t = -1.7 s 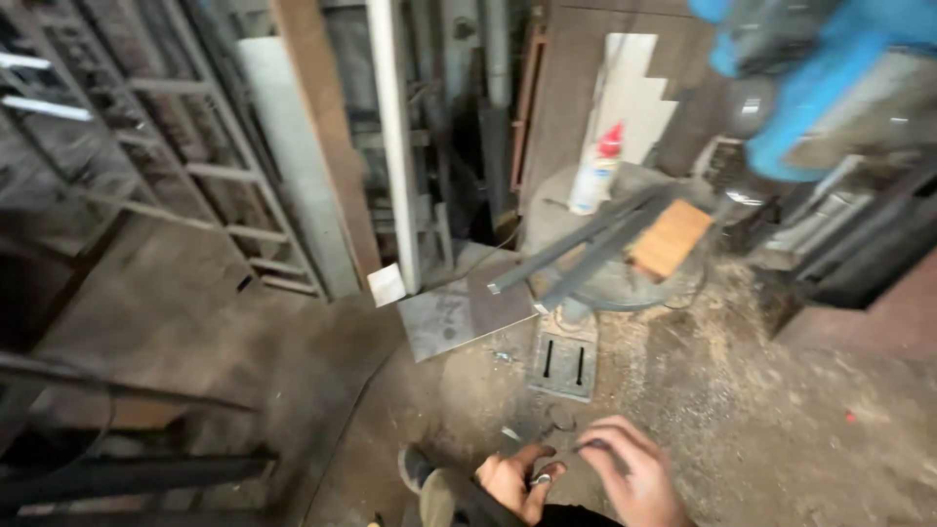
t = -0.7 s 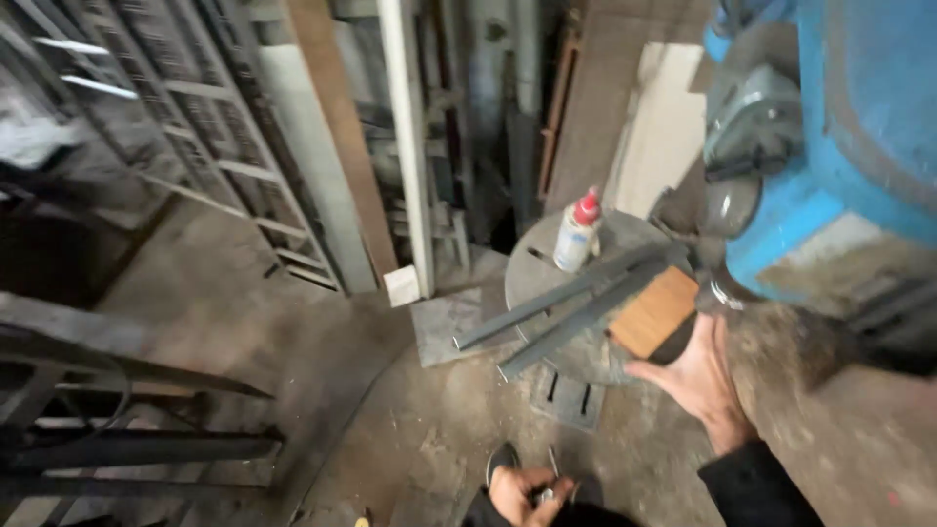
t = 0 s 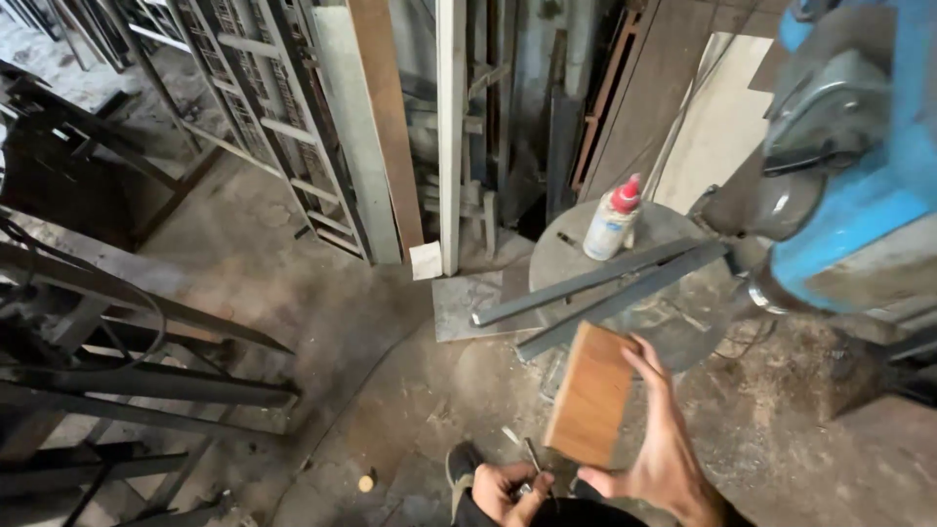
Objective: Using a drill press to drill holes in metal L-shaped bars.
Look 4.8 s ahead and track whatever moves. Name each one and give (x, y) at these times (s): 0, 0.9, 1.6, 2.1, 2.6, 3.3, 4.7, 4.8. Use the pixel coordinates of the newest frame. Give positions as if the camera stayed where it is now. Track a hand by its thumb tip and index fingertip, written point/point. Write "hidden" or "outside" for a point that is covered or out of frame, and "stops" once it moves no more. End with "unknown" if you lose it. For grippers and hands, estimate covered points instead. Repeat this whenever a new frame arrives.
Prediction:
wooden block: (589, 394) (181, 394) (29, 339) (23, 354) hidden hidden hidden hidden
metal chuck key with chain: (520, 490) hidden hidden hidden hidden hidden (676, 429) (672, 431)
steel drill bit: (533, 455) hidden hidden hidden hidden hidden (713, 404) (705, 405)
drill press chuck: (754, 291) (754, 291) (754, 291) (754, 291) (754, 291) (754, 291) (750, 321) (749, 329)
right hand: (579, 469)/(627, 349) (210, 387)/(207, 355) (91, 330)/(72, 311) (295, 356)/(287, 361) (473, 474)/(467, 461) (721, 414)/(709, 395) (779, 353)/(757, 308) (758, 362)/(760, 292)

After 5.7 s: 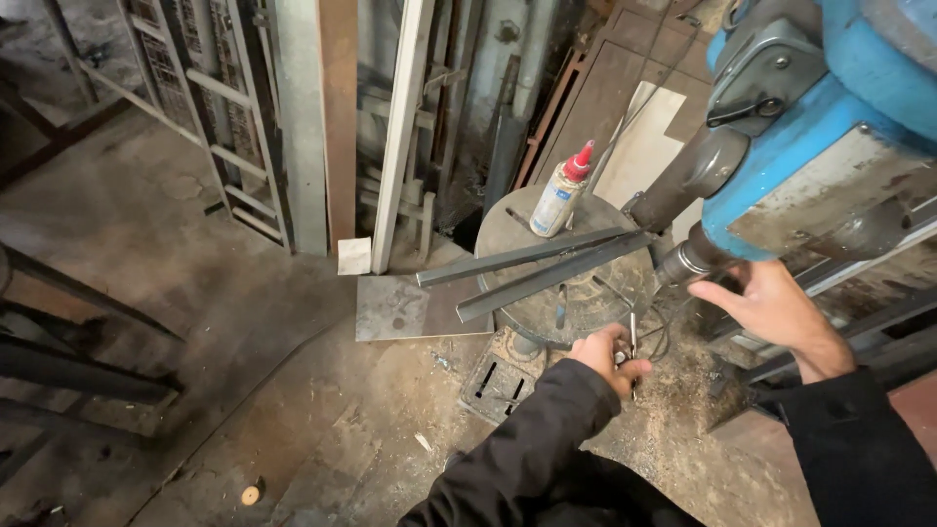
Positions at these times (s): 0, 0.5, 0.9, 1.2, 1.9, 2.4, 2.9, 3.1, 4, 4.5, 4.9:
metal chuck key with chain: (621, 356) (620, 309) (616, 294) (617, 281) stops
steel drill bit: (632, 337) (641, 306) (633, 290) (636, 280) hidden hidden hidden hidden hidden hidden hidden
left hand: (645, 369)/(629, 348) (644, 325)/(631, 315) (639, 306)/(630, 298) (641, 295)/(630, 285) (635, 288)/(627, 276) (639, 293)/(630, 279) (640, 292)/(634, 279) (638, 290)/(630, 276) (644, 292)/(635, 279) (639, 291)/(631, 281) (636, 290)/(627, 279)
right hand: (696, 291)/(696, 251) (684, 293)/(687, 249) (679, 289)/(686, 229) (667, 288)/(685, 268) (670, 284)/(680, 237) (674, 287)/(688, 230) (674, 282)/(676, 248) (671, 282)/(682, 253) (675, 284)/(676, 260) (670, 286)/(677, 249) (663, 284)/(686, 236)

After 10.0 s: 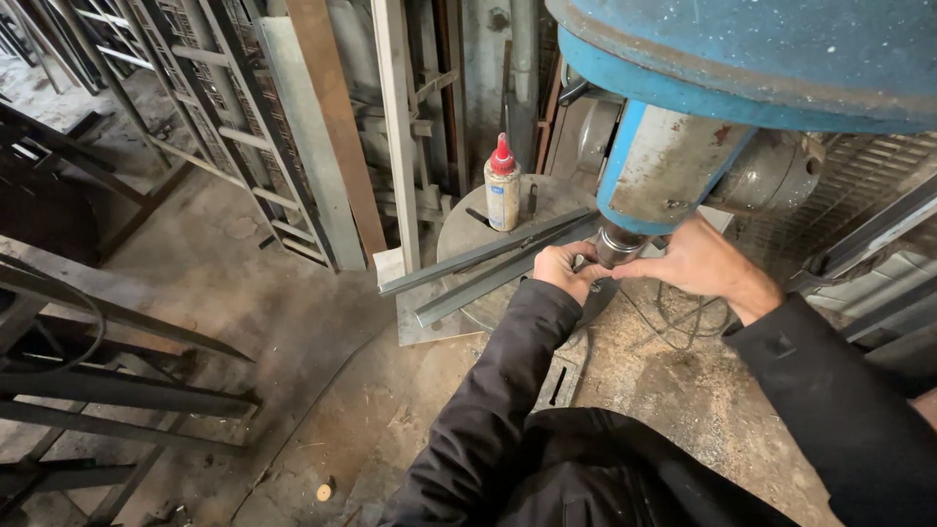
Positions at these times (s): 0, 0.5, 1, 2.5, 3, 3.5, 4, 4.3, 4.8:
metal chuck key with chain: (580, 263) (558, 295) (627, 338) (634, 292) (638, 293) (658, 290) (651, 289) (649, 288) (651, 279)
drill press chuck: (616, 246) (621, 255) (621, 255) (608, 260) (620, 262) (613, 258) (624, 268) stops
left hand: (611, 269)/(601, 263) (585, 276)/(577, 280) (592, 318)/(621, 320) (627, 287)/(640, 322) (651, 291)/(644, 317) (628, 289)/(649, 310) (649, 294)/(656, 322) (653, 289)/(646, 326) (628, 282)/(654, 295)
right hand: (618, 276)/(612, 218) (635, 301)/(645, 270) (679, 337)/(675, 336) (621, 273)/(608, 242) (659, 267)/(635, 249) (612, 289)/(600, 219) (651, 274)/(614, 249) (656, 268)/(612, 241) (614, 285)/(604, 227)

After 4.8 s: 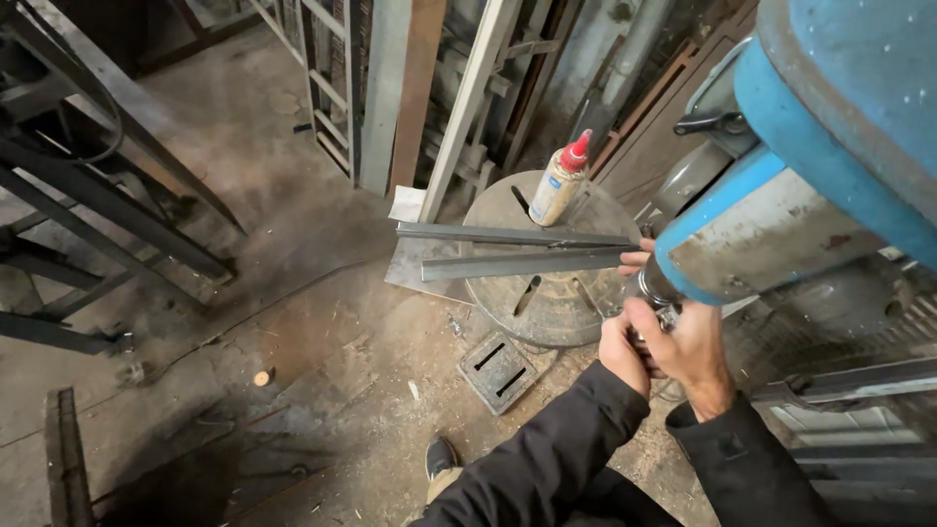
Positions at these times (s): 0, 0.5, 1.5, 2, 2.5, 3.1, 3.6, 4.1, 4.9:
metal chuck key with chain: (659, 315) (646, 323) (640, 316) (658, 313) (662, 305) (654, 308) (657, 305) (657, 308) (669, 308)
left hand: (633, 309)/(652, 332) (634, 320)/(627, 301) (640, 313)/(638, 318) (652, 312)/(625, 293) (645, 306)/(632, 311) (641, 304)/(634, 299) (622, 277)/(642, 273) (633, 301)/(634, 304) (649, 298)/(625, 297)
right hand: (624, 303)/(642, 243) (644, 291)/(628, 260) (634, 279)/(626, 245) (658, 289)/(639, 258) (667, 289)/(673, 235) (615, 288)/(637, 244) (629, 286)/(627, 264) (630, 289)/(623, 274) (641, 296)/(635, 265)

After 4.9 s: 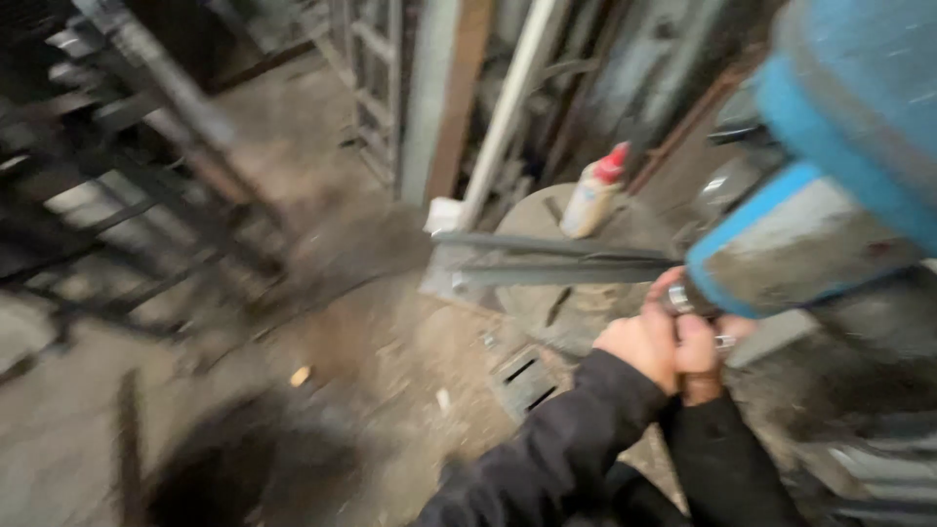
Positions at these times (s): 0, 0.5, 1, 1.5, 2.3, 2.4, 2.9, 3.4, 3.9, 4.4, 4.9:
metal chuck key with chain: (703, 337) (666, 376) (665, 383) (678, 351) (699, 337) (697, 339) (700, 342) (712, 351) (670, 334) (683, 333) (689, 332)
left hand: (682, 325)/(657, 324) (643, 352)/(641, 380) (645, 354)/(661, 389) (656, 325)/(680, 346) (654, 311)/(680, 325) (643, 295)/(675, 295) (669, 342)/(658, 320) (683, 340)/(660, 339) (672, 339)/(658, 320) (723, 279)/(727, 271) (647, 300)/(677, 303)
right hand: (672, 322)/(667, 291) (686, 330)/(675, 267) (654, 322)/(650, 278) (670, 313)/(646, 263) (651, 309)/(660, 263) (653, 315)/(658, 274) (665, 326)/(663, 290) (676, 330)/(672, 292) (669, 315)/(679, 268) (645, 302)/(675, 263) (654, 312)/(661, 288)

